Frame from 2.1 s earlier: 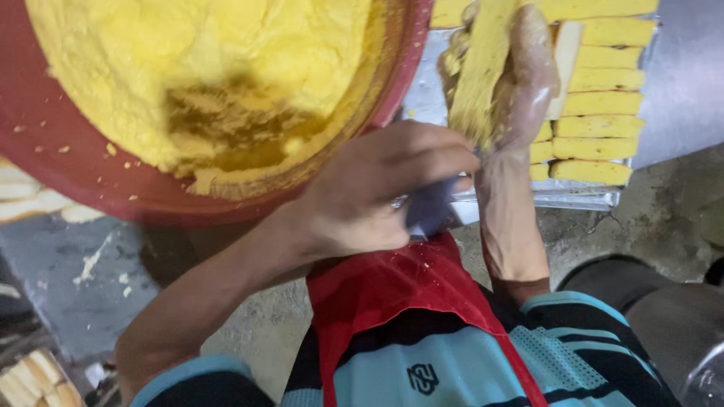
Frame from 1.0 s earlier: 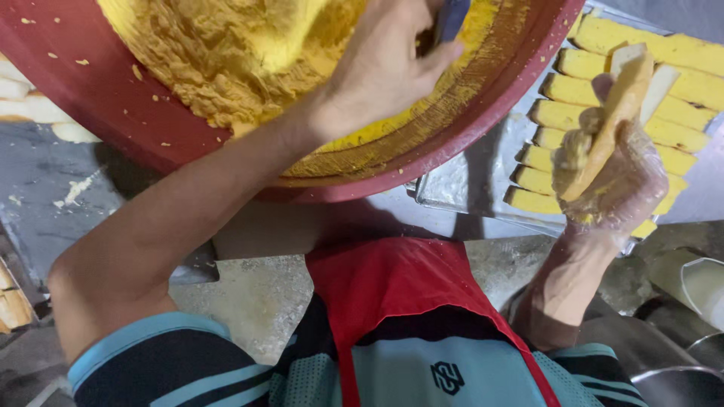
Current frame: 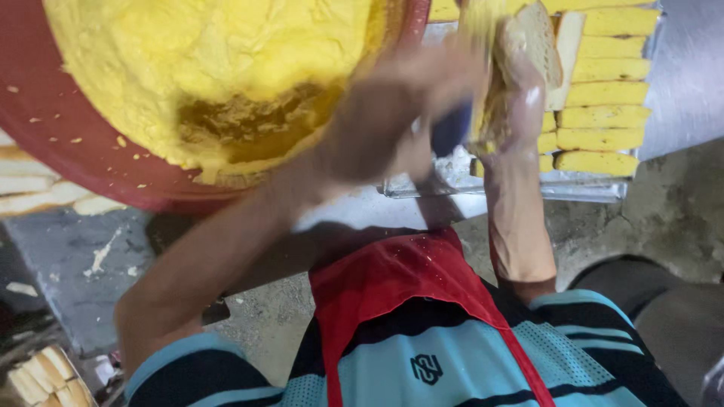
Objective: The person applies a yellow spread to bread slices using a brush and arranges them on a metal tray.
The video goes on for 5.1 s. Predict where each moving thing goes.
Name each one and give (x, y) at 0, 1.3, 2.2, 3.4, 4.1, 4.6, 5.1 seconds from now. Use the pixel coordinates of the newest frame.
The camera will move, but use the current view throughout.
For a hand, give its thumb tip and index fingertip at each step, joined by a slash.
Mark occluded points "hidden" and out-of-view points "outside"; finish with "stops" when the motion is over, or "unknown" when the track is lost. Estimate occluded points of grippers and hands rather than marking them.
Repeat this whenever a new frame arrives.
blue-handled brush: (458, 96) (324, 56) (418, 21) (240, 182) (258, 184) (158, 132) (351, 53)
long bread slice: (486, 68) (394, 114) (457, 95) (428, 63) (422, 46) stops
long bread slice: (541, 43) (541, 43) (541, 43) (541, 43) (541, 43) (510, 49) (540, 62)
left hand: (456, 104)/(473, 80) (348, 54)/(338, 49) (428, 75)/(434, 50) (270, 169)/(258, 155) (292, 178)/(283, 171) (180, 121)/(187, 123) (368, 64)/(358, 64)
right hand: (511, 31)/(464, 34) (500, 118)/(486, 70) (494, 99)/(478, 45) (412, 87)/(414, 56) (398, 62)/(403, 39) (515, 55)/(526, 33) (595, 61)/(558, 34)

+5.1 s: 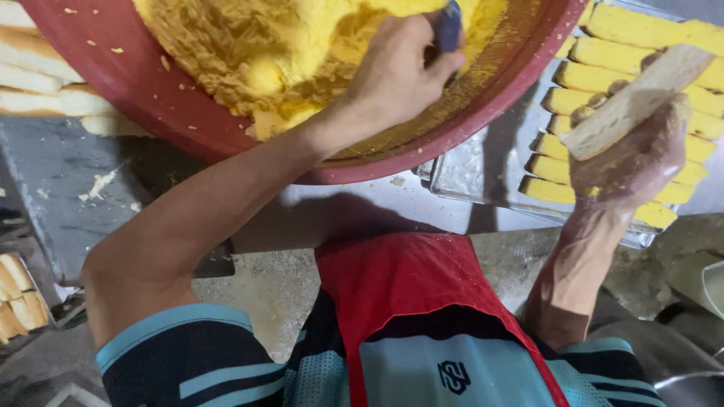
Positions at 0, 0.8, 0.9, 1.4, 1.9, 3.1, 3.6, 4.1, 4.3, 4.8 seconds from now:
blue-handled brush: (448, 32) outside (569, 134) (521, 204) (499, 81) (401, 31) outside (567, 96) (558, 127) (585, 46)
long bread slice: (636, 102) (585, 107) (588, 57) (576, 59) (602, 88) (619, 105) (675, 101) (686, 136) (675, 83) (592, 136)
left hand: (462, 50)/(451, 45) (571, 4)/outside (592, 129)/(613, 121) (544, 221)/(573, 201) (527, 80)/(532, 57) (416, 15)/(413, 17) outside unknown
right hand: (685, 116)/(652, 75) (601, 92)/(588, 35) (595, 70)/(557, 38) (593, 58)/(600, 19) (629, 45)/(577, 8) (653, 115)/(627, 92) (666, 62)/(626, 24) (665, 50)/(613, 34) (646, 41)/(593, 18) (616, 71)/(554, 62)

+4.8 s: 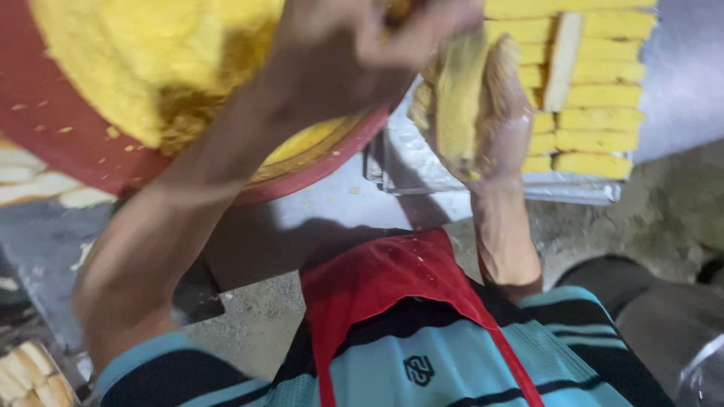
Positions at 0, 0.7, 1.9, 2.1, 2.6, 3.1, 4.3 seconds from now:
blue-handled brush: (452, 28) (339, 51) (264, 129) (247, 162) (203, 98) (406, 22) (454, 106)
long bread slice: (459, 102) (500, 82) (485, 57) (472, 34) (461, 57) stops
long bread slice: (562, 61) (562, 61) (562, 61) (562, 61) (589, 46) (638, 74) (464, 52)
left hand: (408, 74)/(410, 47) (345, 33)/(345, 35) (316, 126)/(306, 100) (293, 154)/(279, 147) (256, 109)/(245, 100) (416, 22)/(404, 18) (443, 137)/(470, 122)
right hand: (517, 45)/(460, 49) (548, 85)/(527, 49) (462, 85)/(467, 36) (414, 83)/(394, 39) (575, 81)/(617, 41) (623, 73)/(633, 60) (509, 49)/(461, 45)

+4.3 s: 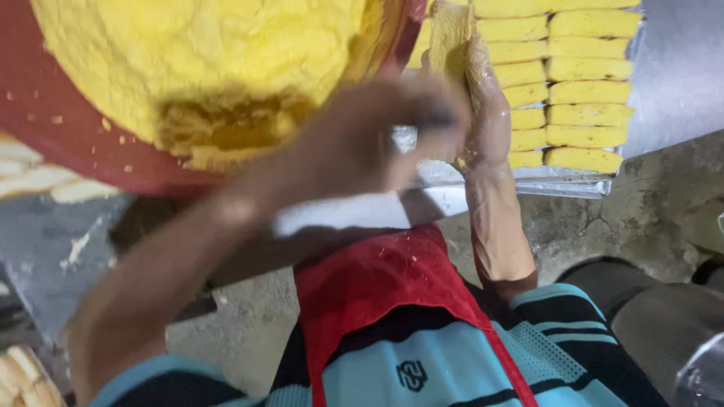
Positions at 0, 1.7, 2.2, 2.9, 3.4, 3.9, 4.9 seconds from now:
blue-handled brush: (439, 104) (457, 90) (458, 154) (386, 40) (371, 33) (466, 72) (351, 53)
long bread slice: (449, 51) (483, 96) (479, 70) (505, 105) (480, 100) (488, 96) (507, 105)
left hand: (428, 134)/(454, 120) (465, 102)/(478, 84) (452, 105)/(467, 91) (395, 58)/(379, 60) (390, 44)/(400, 33) (480, 68)/(501, 44) (334, 32)/(338, 18)
right hand: (493, 48)/(447, 45) (521, 63)/(485, 57) (514, 80)/(484, 63) (556, 92)/(540, 73) (542, 79)/(499, 63) (522, 53)/(475, 42) (583, 79)/(527, 70)

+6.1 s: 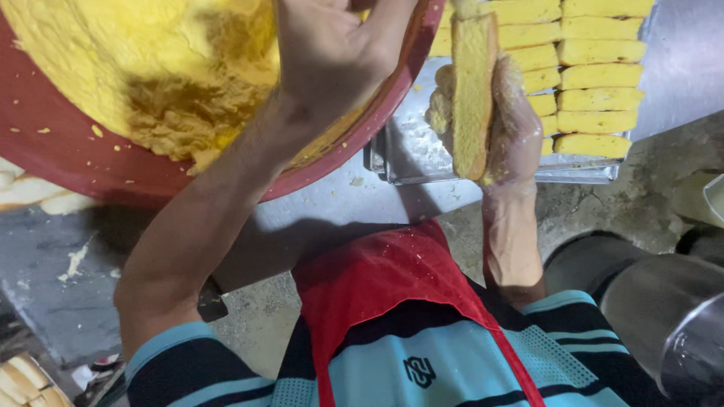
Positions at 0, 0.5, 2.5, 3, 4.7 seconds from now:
blue-handled brush: (464, 6) (193, 58) outside (7, 385) (199, 123)
long bread slice: (473, 96) (502, 46) hidden hidden (333, 139)
long bread slice: hidden hidden (105, 195) (142, 284) (425, 116)
long bread slice: hidden hidden (109, 158) (135, 222) hidden
left hand: outside (250, 61)/(231, 45) outside outside/(1, 395) (214, 124)/(209, 103)
right hand: (516, 65)/(465, 66) (491, 68)/(507, 16) (119, 200)/(90, 176) (149, 276)/(160, 236) (466, 98)/(426, 71)

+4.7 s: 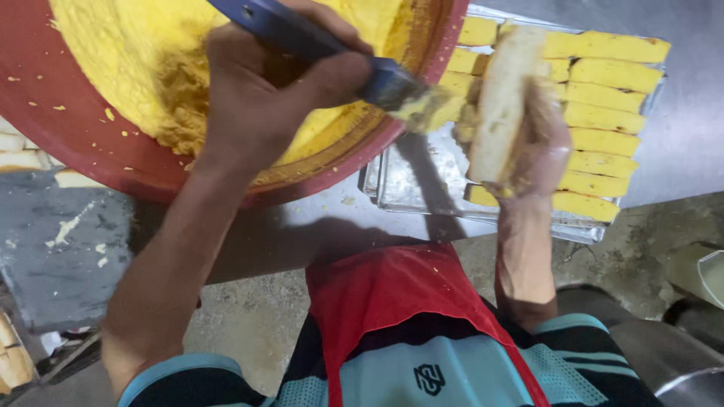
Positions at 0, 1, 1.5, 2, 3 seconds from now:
blue-handled brush: (334, 54) (438, 107) (489, 133) (357, 24) (474, 82)
long bread slice: (505, 104) (473, 127) (491, 111) (530, 103) (487, 106)
right hand: (553, 90)/(515, 61) (509, 92)/(488, 58) (519, 87)/(497, 64) (573, 84)/(526, 65) (544, 71)/(499, 66)

